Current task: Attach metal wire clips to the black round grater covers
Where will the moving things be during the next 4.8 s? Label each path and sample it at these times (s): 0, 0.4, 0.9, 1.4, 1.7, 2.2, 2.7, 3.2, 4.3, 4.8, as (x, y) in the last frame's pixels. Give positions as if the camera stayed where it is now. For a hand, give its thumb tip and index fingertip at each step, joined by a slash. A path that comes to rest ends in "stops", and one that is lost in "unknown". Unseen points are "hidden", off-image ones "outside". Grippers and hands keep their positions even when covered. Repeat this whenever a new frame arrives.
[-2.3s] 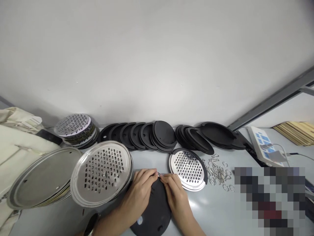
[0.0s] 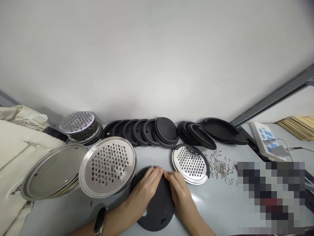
left hand: (151, 183)/(166, 169) (149, 185)/(167, 169) (153, 187)/(165, 172) (154, 190)/(165, 173) (152, 199)/(165, 174) (150, 178)/(161, 164) (164, 186)/(162, 163) (163, 183)/(162, 163) (163, 182)/(162, 162) (151, 175)/(162, 165)
right hand: (169, 181)/(161, 175) (169, 181)/(162, 178) (171, 182)/(163, 175) (170, 183)/(163, 177) (170, 184)/(163, 177) (170, 184)/(164, 180) (171, 185)/(164, 174) stops

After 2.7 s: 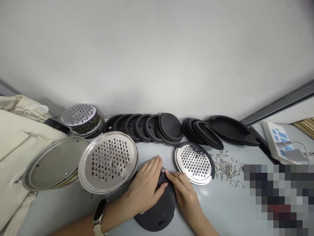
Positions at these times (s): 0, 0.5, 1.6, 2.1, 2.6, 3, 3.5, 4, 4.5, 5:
round metal grater with black cover: (156, 201) (155, 201) (156, 201) (155, 200) (153, 198) (152, 204) (155, 196) (164, 195) (163, 194) (167, 190)
metal wire clip: (163, 170) (163, 170) (164, 171) (163, 170) (164, 171) (165, 171) (173, 168) (176, 168) (176, 168) (185, 166)
left hand: (165, 184)/(164, 161) (164, 180)/(163, 160) (164, 180)/(164, 160) (152, 172)/(164, 163) outside/(168, 213) (161, 235)/(167, 224) (166, 229)/(167, 212) (163, 222)/(169, 195) (160, 220)/(166, 194) (151, 174)/(154, 168)
right hand: (173, 183)/(166, 172) (172, 184)/(165, 173) (172, 186)/(165, 174) (174, 184)/(166, 173) (174, 182)/(166, 172) (176, 182)/(168, 172) (183, 179)/(177, 169) (187, 179)/(179, 168) (187, 178)/(180, 169) (189, 176)/(183, 167)

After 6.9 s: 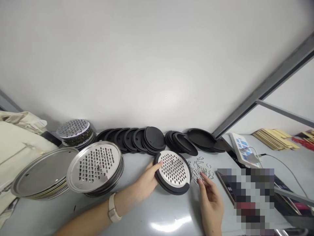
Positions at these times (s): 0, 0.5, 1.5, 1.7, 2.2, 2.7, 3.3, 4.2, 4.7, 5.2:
round metal grater with black cover: (173, 172) (156, 167) (150, 189) (148, 194) (150, 191) (152, 187) (152, 186) (150, 183) (149, 184) (149, 185)
metal wire clip: (199, 176) (196, 178) (175, 167) (164, 168) (164, 176) hidden hidden hidden hidden hidden
left hand: (162, 161)/(165, 155) (157, 167)/(161, 165) unknown
right hand: (200, 181)/(201, 174) (200, 180)/(198, 177) (176, 173)/(176, 165) (166, 172)/(165, 165) (165, 180)/(168, 187) (168, 180)/(168, 171) (170, 179)/(166, 168) (166, 168)/(161, 163) (163, 165)/(159, 163) (164, 165)/(160, 167)

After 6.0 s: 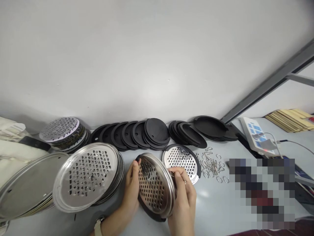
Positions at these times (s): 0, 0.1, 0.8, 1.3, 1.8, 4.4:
round metal grater with black cover: (155, 187) (155, 185) (163, 184) (191, 176) (184, 163) (186, 167)
left hand: (135, 161)/(141, 159) (135, 160)/(142, 158) (140, 162)/(143, 160) (168, 161)/(171, 156) (172, 160)/(170, 159) (44, 137)/(52, 128)
right hand: (176, 170)/(168, 174) (178, 169)/(169, 171) (181, 166)/(174, 165) (210, 153)/(200, 158) (196, 152)/(192, 150) (154, 198)/(148, 211)

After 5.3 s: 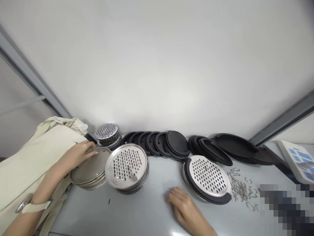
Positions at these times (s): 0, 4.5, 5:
plain round metal plate: (91, 165) hidden (169, 184)
thin perforated metal disc: (106, 130) (106, 118) (168, 203)
left hand: (98, 149)/(95, 150) (98, 124)/(96, 119) (132, 228)/(145, 210)

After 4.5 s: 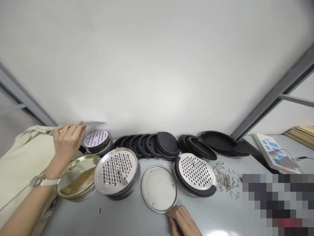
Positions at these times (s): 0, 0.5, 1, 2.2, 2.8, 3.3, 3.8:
plain round metal plate: hidden (160, 184) (166, 208) stops
thin perforated metal disc: (94, 123) (156, 202) (167, 209) (165, 206) (167, 207) stops
left hand: (86, 130)/(84, 126) (120, 232)/(134, 212) (157, 226)/(160, 228) (150, 214)/(156, 219) (154, 220)/(163, 215) (147, 225)/(160, 230) (147, 224)/(158, 221)

